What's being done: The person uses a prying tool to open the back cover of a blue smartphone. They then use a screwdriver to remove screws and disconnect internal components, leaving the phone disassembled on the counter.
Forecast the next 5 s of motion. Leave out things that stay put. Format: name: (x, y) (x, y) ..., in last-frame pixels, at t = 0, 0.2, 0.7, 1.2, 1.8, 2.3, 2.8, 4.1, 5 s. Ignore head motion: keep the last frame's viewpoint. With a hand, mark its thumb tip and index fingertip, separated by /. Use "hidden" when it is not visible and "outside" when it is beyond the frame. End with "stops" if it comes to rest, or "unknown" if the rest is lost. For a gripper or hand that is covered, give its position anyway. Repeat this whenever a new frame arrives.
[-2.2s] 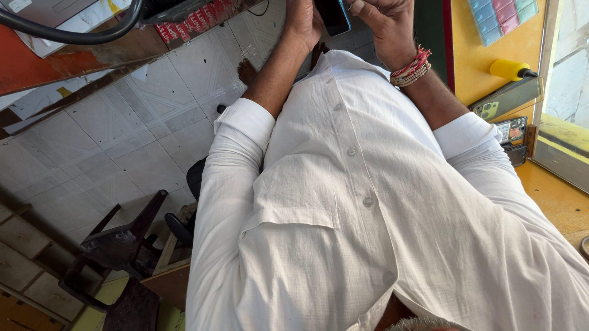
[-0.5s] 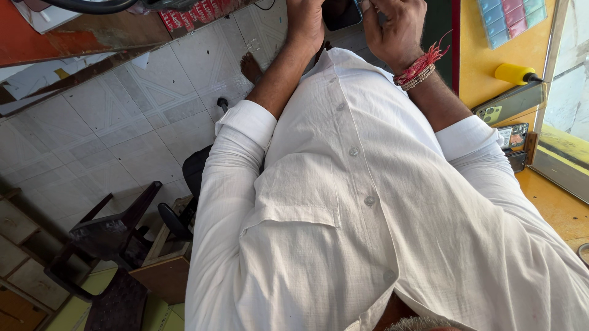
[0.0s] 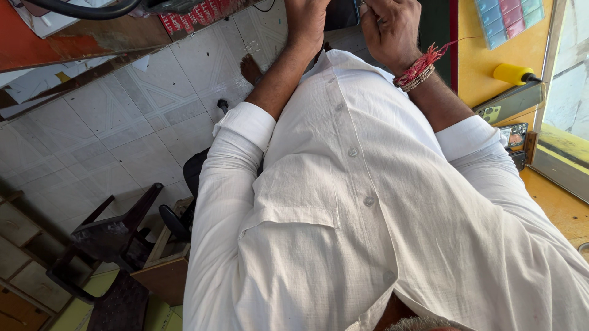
blue smartphone: (341, 12) (343, 10) (340, 7) (339, 6) outside (306, 9) (258, 23) (179, 144) (86, 189)
left hand: outside/(322, 5) outside/(324, 6) outside outside outside outside (244, 15)/(236, 1) (186, 150)/(162, 144) (94, 191)/(83, 188)
right hand: (370, 7)/(366, 12) (370, 5)/(367, 12) (366, 8)/(368, 12) (372, 3)/(370, 9) outside/(394, 5) (380, 2)/(386, 8) (366, 43)/(359, 21) (229, 152)/(209, 135) (101, 172)/(92, 169)

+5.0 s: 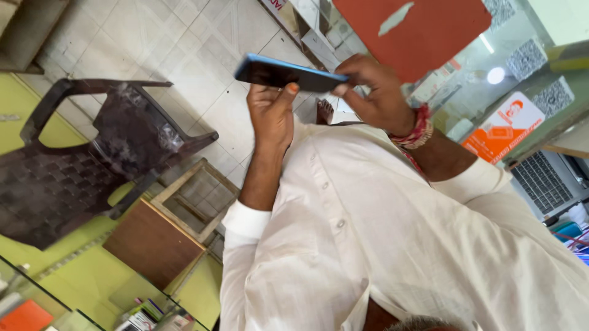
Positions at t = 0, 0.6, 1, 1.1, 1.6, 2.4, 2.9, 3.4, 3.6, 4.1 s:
blue smartphone: (293, 74) outside outside outside outside outside outside outside outside outside
left hand: (295, 86)/(285, 67) outside outside outside outside outside outside outside outside outside
right hand: (340, 90)/(339, 78) outside outside outside outside outside outside outside outside outside

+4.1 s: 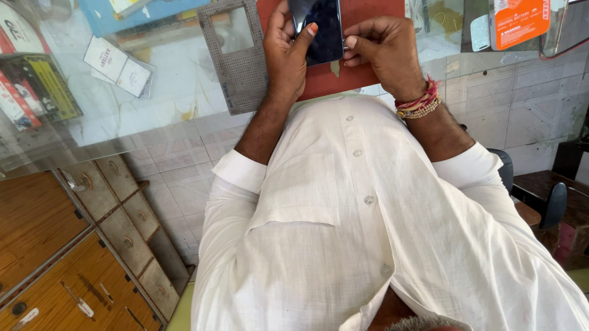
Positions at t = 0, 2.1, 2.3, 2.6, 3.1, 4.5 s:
blue smartphone: (318, 25) (291, 24) (298, 28) (311, 43) (308, 39) (294, 19)
left hand: (312, 25)/outside (290, 44)/(279, 20) (293, 38)/(288, 13) (303, 31)/(308, 22) (304, 16)/(304, 18) (306, 17)/outside

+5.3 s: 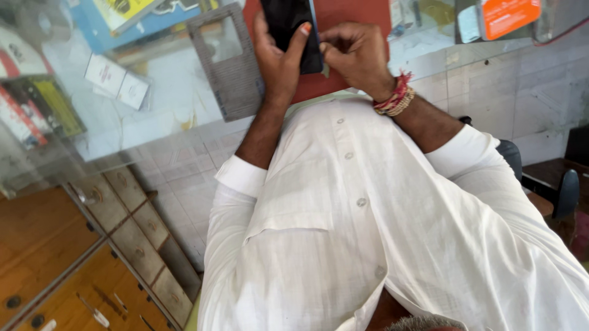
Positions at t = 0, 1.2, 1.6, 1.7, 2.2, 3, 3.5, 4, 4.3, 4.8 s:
blue smartphone: (294, 29) (297, 22) (306, 28) (308, 29) (322, 47) (321, 63) (312, 30) (293, 46) (293, 42) (306, 52)
left hand: (305, 26)/(284, 6) (314, 35)/(293, 11) (331, 45)/(302, 17) (332, 46)/(303, 20) (333, 75)/(311, 37) (314, 82)/(319, 41) (279, 22)/(277, 11) (269, 25)/(252, 12) (272, 23)/(250, 11) (293, 30)/(273, 20)
right hand: (322, 44)/(317, 42) (327, 6)/outside outside outside (363, 32)/(352, 25) (361, 40)/(352, 35) (368, 42)/(366, 33) (337, 64)/(331, 51) (340, 60)/(331, 46) (340, 68)/(334, 62)

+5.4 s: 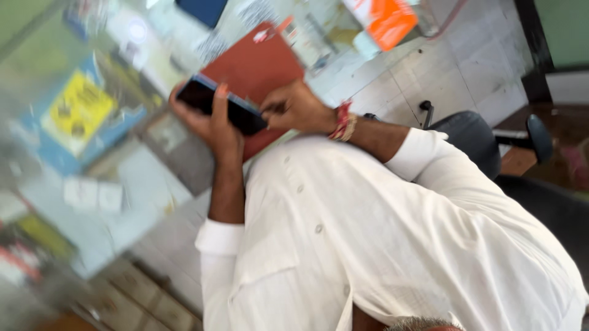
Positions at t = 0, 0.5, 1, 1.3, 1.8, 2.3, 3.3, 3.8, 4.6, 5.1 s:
blue smartphone: (222, 105) (230, 104) (239, 108) (239, 109) (259, 93) (270, 94) (242, 104) (208, 87) (213, 98) (233, 92)
blue phone back cover: hidden hidden hidden hidden hidden hidden hidden (224, 82) (221, 94) (229, 95)
left hand: (222, 88)/(186, 82) (229, 81)/(202, 72) (237, 84)/(213, 71) (251, 93)/(215, 73) (274, 93)/(232, 62) (277, 110)/(246, 67) (274, 110)/(227, 69) (189, 84)/(169, 57) (197, 93)/(179, 80) (205, 95)/(201, 73)
right hand: (269, 118)/(264, 113) (265, 106)/(256, 98) (254, 91)/(239, 73) (251, 83)/(238, 71) (270, 66)/(258, 60) (291, 85)/(280, 82) (272, 90)/(259, 79) (279, 108)/(274, 95) (274, 110)/(259, 90) (277, 105)/(263, 93)

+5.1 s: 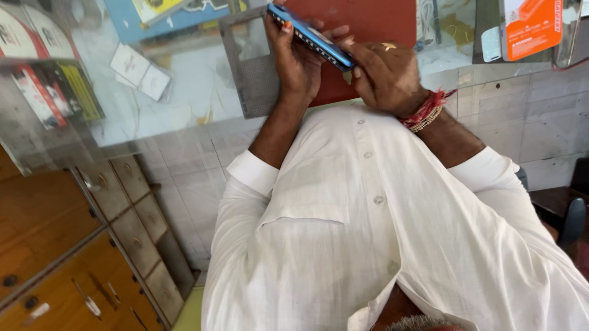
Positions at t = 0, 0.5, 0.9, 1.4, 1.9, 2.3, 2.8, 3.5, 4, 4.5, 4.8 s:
blue smartphone: (310, 38) (317, 42) (308, 43) (329, 40) (355, 34) (354, 29) (364, 37) (362, 39) (362, 22) stops
blue phone back cover: (312, 35) (319, 39) (309, 41) (328, 41) (355, 34) (355, 28) (369, 32) (353, 36) (318, 42) (314, 37) (314, 37)
left hand: (286, 26)/(290, 2) (284, 26)/(319, 19) (277, 29)/(320, 9) (284, 27)/(331, 1) (308, 21)/outside (325, 27)/outside (317, 23)/outside (328, 32)/(315, 7) (300, 35)/outside (291, 37)/(278, 26) (289, 61)/(276, 51)
right hand: (358, 64)/(352, 44) (364, 68)/(352, 54) (347, 75)/(338, 68) (336, 82)/(353, 28) (356, 71)/(393, 12) (358, 70)/(393, 15) (371, 65)/(400, 27) (352, 76)/(374, 29) (372, 120)/(376, 100) (418, 59)/(428, 56) (413, 30)/(417, 26)

